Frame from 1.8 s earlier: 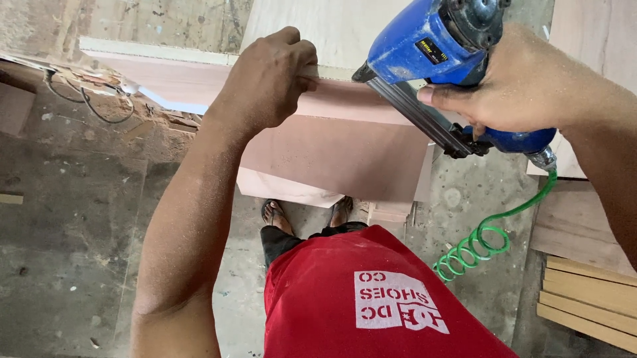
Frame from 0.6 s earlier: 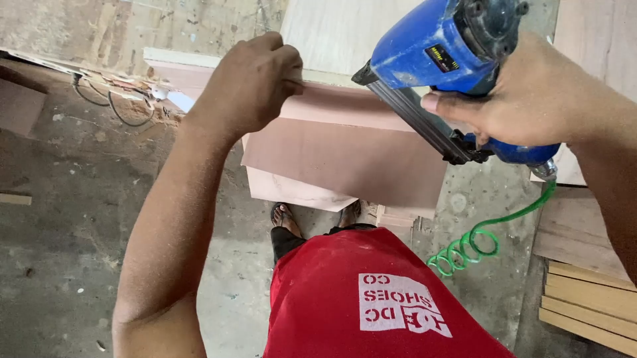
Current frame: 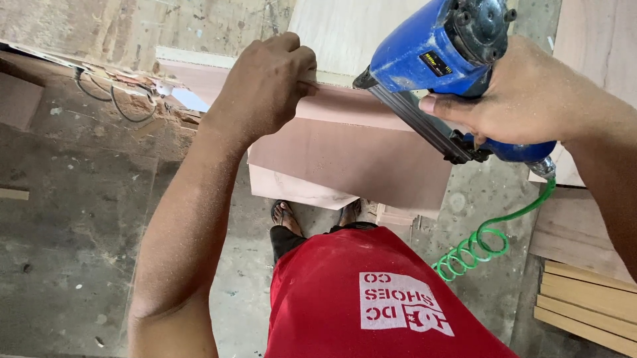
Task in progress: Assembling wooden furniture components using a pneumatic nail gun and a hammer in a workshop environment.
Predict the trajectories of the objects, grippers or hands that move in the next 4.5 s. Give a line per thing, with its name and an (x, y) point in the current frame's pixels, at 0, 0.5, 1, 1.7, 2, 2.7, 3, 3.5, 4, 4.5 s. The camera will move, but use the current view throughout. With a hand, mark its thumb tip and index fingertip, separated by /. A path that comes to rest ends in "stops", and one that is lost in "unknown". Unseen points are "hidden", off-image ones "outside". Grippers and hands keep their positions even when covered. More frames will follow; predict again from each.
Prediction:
blue pneumatic nail gun: (453, 78) (456, 78) (426, 63) (378, 59) (382, 57) (455, 74) (505, 92) (538, 109) (512, 169) (556, 202)
green coiled air hose: (480, 244) (476, 244) (452, 251) (405, 236) (420, 238) (401, 260) (403, 272) (408, 286) (419, 310) (455, 335)
left hand: (307, 82)/(298, 80) (310, 80)/(301, 81) (250, 76)/(234, 58) (239, 71)/(223, 64) (240, 70)/(224, 64) (228, 80)/(201, 34) (233, 78)/(195, 23) (384, 192)/(356, 152) (368, 227)/(336, 201) (366, 241)/(353, 249)
right hand: (427, 106)/(443, 108) (430, 107)/(454, 110) (407, 88)/(448, 118) (360, 84)/(400, 109) (364, 87)/(378, 91) (421, 93)/(419, 96) (476, 90)/(463, 86) (544, 93)/(495, 88) (511, 167)/(474, 149) (563, 204)/(522, 182)

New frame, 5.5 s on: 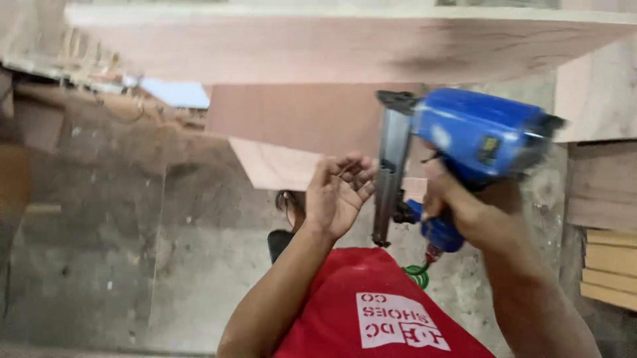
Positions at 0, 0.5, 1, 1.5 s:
blue pneumatic nail gun: (453, 154) (442, 236) (387, 260) (386, 284)
left hand: (323, 157)/(353, 157) (234, 176)/(243, 177) (196, 108)/(192, 102) (193, 90)/(202, 97)
right hand: (424, 167)/(432, 198) (424, 235)/(432, 268) (368, 260)/(377, 250) (367, 278)/(379, 271)

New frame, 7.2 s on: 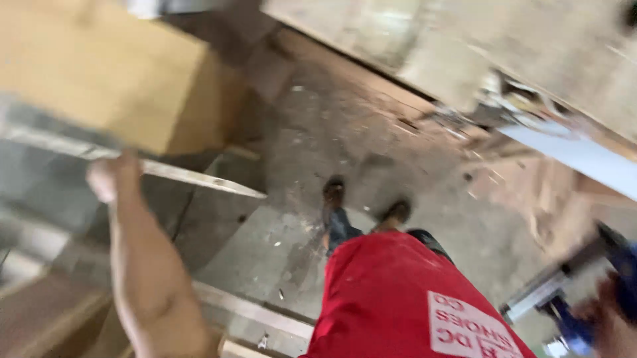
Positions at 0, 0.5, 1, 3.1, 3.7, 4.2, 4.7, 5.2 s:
blue pneumatic nail gun: (602, 288) outside outside outside outside outside outside outside
pale plywood panel: (134, 165) (209, 175) stops
pale blue drawer: (577, 154) (577, 154) (577, 154) (543, 167) outside outside stops
right hand: (603, 279)/(604, 282) outside outside outside outside outside outside outside

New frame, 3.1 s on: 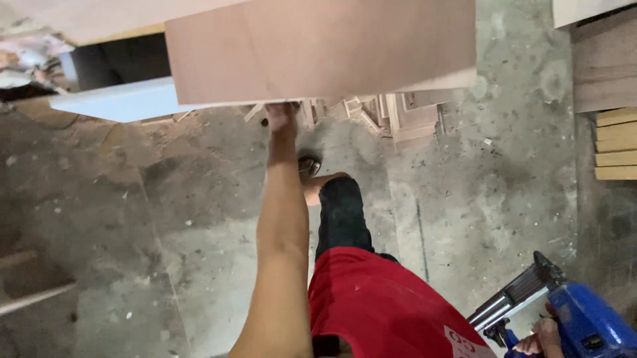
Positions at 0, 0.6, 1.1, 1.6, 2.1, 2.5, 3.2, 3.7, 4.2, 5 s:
blue pneumatic nail gun: (562, 316) (590, 339) (587, 345) (593, 350) (597, 350) (589, 337) (604, 340) (616, 356) outside outside
pale blue drawer: (159, 101) (298, 149) (312, 145) (312, 145) (312, 145) (301, 145) (266, 109) (256, 86) stops
strip of brad nails: hidden hidden hidden hidden (355, 151) (343, 177) (339, 126) (334, 232) (286, 307) outside
left hand: (286, 90)/(296, 99) (302, 190)/(313, 205) (343, 130)/(339, 133) (319, 116)/(323, 107) (352, 150)/(353, 155) (334, 165)/(336, 174) (334, 117)/(337, 120) (328, 238)/(323, 226) (276, 323)/(276, 308) outside
right hand: (564, 317)/(567, 310) (568, 328)/(571, 321) (566, 335)/(563, 324) (573, 338)/(568, 333) (576, 336)/(574, 325) (570, 325)/(567, 315) (578, 324)/(592, 320) (580, 353)/outside outside outside

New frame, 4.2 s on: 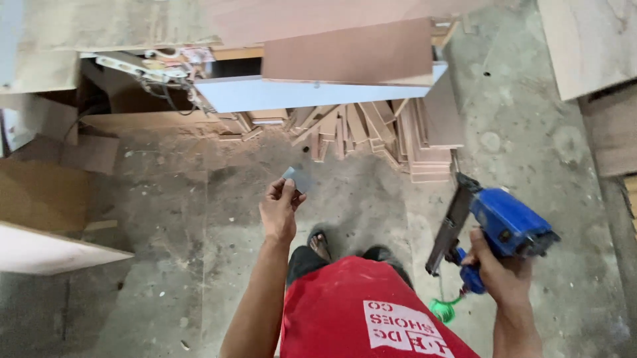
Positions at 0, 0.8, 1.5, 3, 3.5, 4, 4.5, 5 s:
blue pneumatic nail gun: (493, 231) (446, 223) (450, 217) (459, 119) (432, 109) (422, 112) (418, 117) (416, 117)
green coiled air hose: (443, 311) (397, 308) (395, 302) (429, 257) (435, 238) (427, 235) (420, 238) (411, 248)
strip of brad nails: (298, 179) (215, 214) (216, 205) (382, 114) hidden hidden hidden (359, 137)
left hand: (290, 184)/(291, 182) (206, 218)/(209, 216) (206, 208)/(209, 207) (377, 119)/(370, 112) (362, 112)/(362, 115) (354, 112)/(356, 120) (358, 120)/(356, 125) (363, 127)/(356, 119)
right hand: (473, 232)/(478, 249) (425, 222)/(429, 212) (429, 216)/(435, 208) (446, 123)/(424, 115) (415, 123)/(399, 115) (404, 129)/(389, 126) (399, 134)/(385, 136) (410, 114)/(388, 120)

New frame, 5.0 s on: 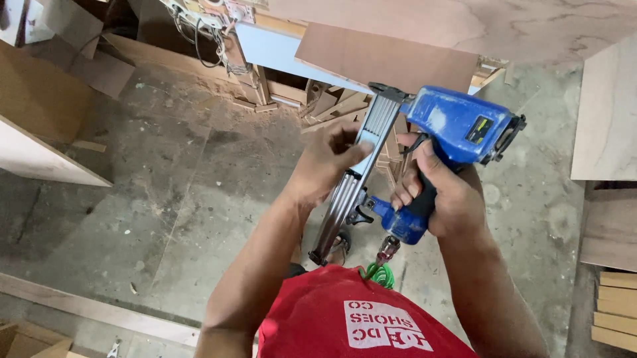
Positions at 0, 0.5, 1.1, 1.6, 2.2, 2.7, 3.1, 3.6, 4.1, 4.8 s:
blue pneumatic nail gun: (428, 149) (428, 125) (386, 104) (358, 63) (355, 63) (371, 50) (360, 44) (383, 13) outside outside
green coiled air hose: (379, 275) (353, 264) (310, 226) (308, 195) (312, 185) (329, 191) (328, 185) (343, 157) (358, 95) (370, 57)
strip of brad nails: (366, 149) (378, 111) (351, 66) (312, 46) (308, 51) (333, 58) (337, 35) (364, 0) hidden hidden
left hand: (373, 141)/(370, 130) (250, 175)/(291, 179) (275, 133)/(274, 136) (297, 49)/(308, 59) (298, 58)/(310, 58) (247, 139)/(270, 144) (225, 98)/(263, 88) (246, 68)/(274, 36) outside outside
right hand: (423, 145)/(400, 143) (448, 107)/(413, 109) (402, 86)/(369, 87) (370, 51)/(340, 62) (350, 52)/(329, 63) (382, 39)/(359, 55) (380, 35)/(354, 50) (403, 15)/(376, 26) outside outside

